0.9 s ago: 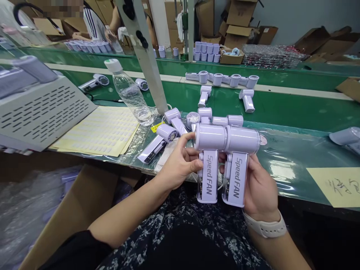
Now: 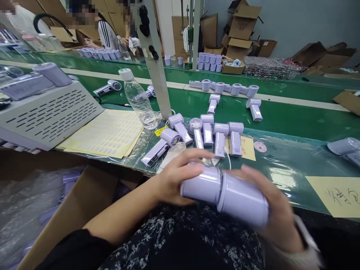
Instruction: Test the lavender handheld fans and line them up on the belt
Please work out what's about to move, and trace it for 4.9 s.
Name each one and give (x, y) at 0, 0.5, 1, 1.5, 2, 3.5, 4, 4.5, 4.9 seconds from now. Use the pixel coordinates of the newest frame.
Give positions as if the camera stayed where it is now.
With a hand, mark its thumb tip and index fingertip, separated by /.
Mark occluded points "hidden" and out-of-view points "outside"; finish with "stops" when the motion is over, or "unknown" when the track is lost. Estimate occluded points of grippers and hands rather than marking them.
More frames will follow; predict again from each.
lavender handheld fan: (203, 153) hidden (247, 139) (327, 140) (327, 140) hidden hidden hidden hidden
lavender handheld fan: (283, 184) (333, 206) (259, 146) outside outside hidden hidden hidden hidden
lavender handheld fan: (213, 103) (213, 103) (213, 103) (213, 103) hidden (169, 137) (171, 139) (163, 143) (171, 150)
lavender handheld fan: (255, 109) (255, 109) (255, 109) (255, 109) hidden (191, 130) (190, 132) (184, 135) (190, 137)
white charging cable: (228, 159) (228, 159) (228, 159) (228, 159) (228, 159) (197, 211) (194, 213) (190, 213) (190, 211)

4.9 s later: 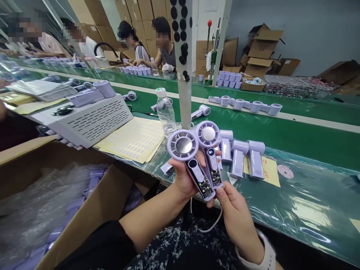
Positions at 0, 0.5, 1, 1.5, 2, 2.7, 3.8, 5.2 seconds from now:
lavender handheld fan: (191, 161) (210, 159) (217, 164) (216, 166) (214, 170) (217, 167) (189, 191) (215, 168)
lavender handheld fan: (210, 151) (254, 161) (264, 173) (253, 173) (257, 182) (254, 179) (194, 202) (245, 179)
white charging cable: (207, 230) (229, 219) stops
beige wiping cloth: (187, 168) (187, 168) (187, 168) (187, 168) (187, 168) (187, 168) (216, 189) hidden
left hand: (171, 158)/(203, 166) (214, 169)/(217, 160) (225, 182)/(222, 173) (223, 183)/(219, 174) (220, 178)/(216, 171) (223, 178)/(218, 172) (186, 165)/(197, 201) (212, 170)/(219, 160)
right hand: (217, 185)/(213, 202) (238, 186)/(236, 168) (252, 186)/(245, 180) (242, 185)/(235, 180) (246, 188)/(238, 183) (244, 184)/(237, 185) (198, 169)/(189, 147) (248, 191)/(235, 173)

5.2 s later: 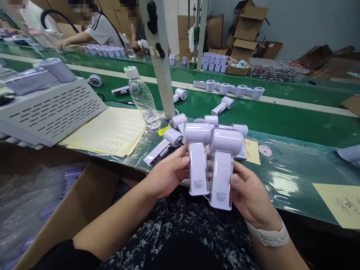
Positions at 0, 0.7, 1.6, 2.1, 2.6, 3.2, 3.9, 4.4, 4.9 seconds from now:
lavender handheld fan: (197, 154) (193, 156) (207, 159) (184, 218) (176, 175) (302, 146) (334, 153) stops
lavender handheld fan: (224, 161) (233, 164) (236, 166) hidden hidden (317, 147) (352, 153) stops
lavender handheld fan: (179, 95) (179, 95) (179, 95) (179, 95) (179, 95) (179, 95) (179, 95) (175, 81) (196, 131)
lavender handheld fan: (223, 105) (223, 105) (223, 105) (223, 105) (223, 105) (223, 105) (207, 75) (109, 15) (219, 129)
left hand: (193, 156)/(202, 146) (194, 157)/(200, 153) (203, 169)/(201, 155) (180, 186)/(188, 166) (179, 178)/(167, 126) (179, 128)/(184, 117) (116, 113)/(123, 122) (133, 132)/(140, 135) (196, 129)/(206, 137)
right hand: (228, 172)/(217, 157) (240, 159)/(227, 169) (238, 162)/(228, 154) unknown

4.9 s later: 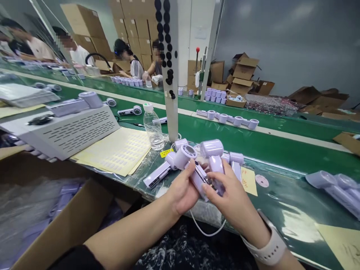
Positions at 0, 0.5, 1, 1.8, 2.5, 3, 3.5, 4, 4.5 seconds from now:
lavender handheld fan: (192, 167) (175, 166) (172, 160) (166, 164) (171, 156) (182, 160) (191, 171) (190, 171) (192, 174)
lavender handheld fan: (214, 159) (177, 140) (192, 152) (192, 156) (187, 149) (229, 180) (224, 184) (220, 185) (223, 191)
white charging cable: (209, 235) (208, 232) (192, 244) (188, 243) (199, 242) (208, 230) stops
left hand: (195, 156)/(204, 163) (175, 178)/(183, 169) (155, 152)/(184, 161) (147, 153)/(177, 168) (161, 157)/(183, 157) (184, 167)/(190, 158) (199, 190)/(199, 171) (198, 188)/(198, 170) (199, 188)/(197, 179)
right hand: (201, 181)/(201, 178) (230, 185)/(227, 187) (195, 203)/(192, 206) (194, 195)/(191, 212) (218, 186)/(214, 195) (227, 192)/(220, 185) (217, 196)/(216, 180) (216, 195)/(215, 183) (222, 196)/(213, 194)

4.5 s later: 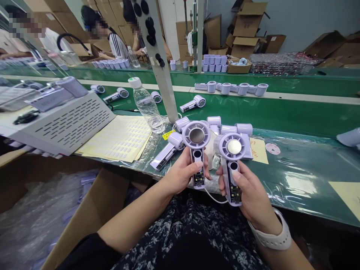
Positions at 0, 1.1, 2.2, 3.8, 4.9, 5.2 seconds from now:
lavender handheld fan: (197, 151) (210, 159) (216, 158) (184, 178) outside outside
lavender handheld fan: (232, 164) (239, 168) (248, 171) (281, 158) outside outside
lavender handheld fan: (167, 151) (167, 151) (167, 151) hidden (172, 146) (168, 143)
lavender handheld fan: (193, 103) (193, 103) (193, 103) (193, 103) (228, 105) (227, 100)
left hand: (205, 163)/(203, 155) (198, 153)/(201, 155) (213, 168)/(213, 150) (183, 178)/(175, 129) (171, 150)/(166, 148) (170, 150)/(165, 145)
right hand: (232, 169)/(222, 168) (247, 163)/(233, 161) (254, 160)/(242, 154) (265, 178)/(274, 130) (220, 111)/(223, 107) (220, 106)/(222, 105)

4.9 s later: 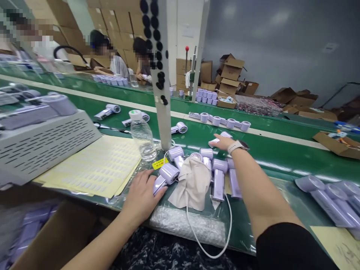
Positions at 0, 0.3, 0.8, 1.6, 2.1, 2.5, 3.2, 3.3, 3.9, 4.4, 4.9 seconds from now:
lavender handheld fan: (163, 178) (161, 176) (170, 178) (169, 181) (170, 189) (163, 186) (147, 182) (156, 198) (174, 223) (136, 217) (167, 208)
lavender handheld fan: (220, 139) (221, 136) (189, 173) (191, 168) (189, 172) (186, 176) (168, 170) (180, 186) (196, 226) (164, 212) (220, 196)
white charging cable: (217, 256) (217, 256) (216, 256) outside outside outside (218, 265) stops
beige wiping cloth: (191, 183) (191, 183) (191, 183) (191, 183) (191, 183) (191, 183) (191, 183) (191, 183) (206, 225) (179, 199) (173, 206)
left hand: (163, 185)/(157, 181) (163, 186)/(157, 180) (165, 175)/(183, 181) (141, 186)/(182, 191) (140, 200)/(182, 197) (137, 185)/(174, 195) (125, 190)/(165, 193) (131, 202)/(170, 205) (153, 216)/(183, 238) (109, 209)/(147, 231) unknown
right hand: (214, 144)/(216, 140) (214, 141)/(215, 140) (225, 195)/(217, 183) (189, 244)/(187, 261) (196, 231)/(189, 251) (199, 237)/(197, 258) (219, 199)/(219, 202) (212, 187)/(211, 186) (192, 197)/(191, 173) (187, 161)/(185, 157) (201, 223)/(201, 196)

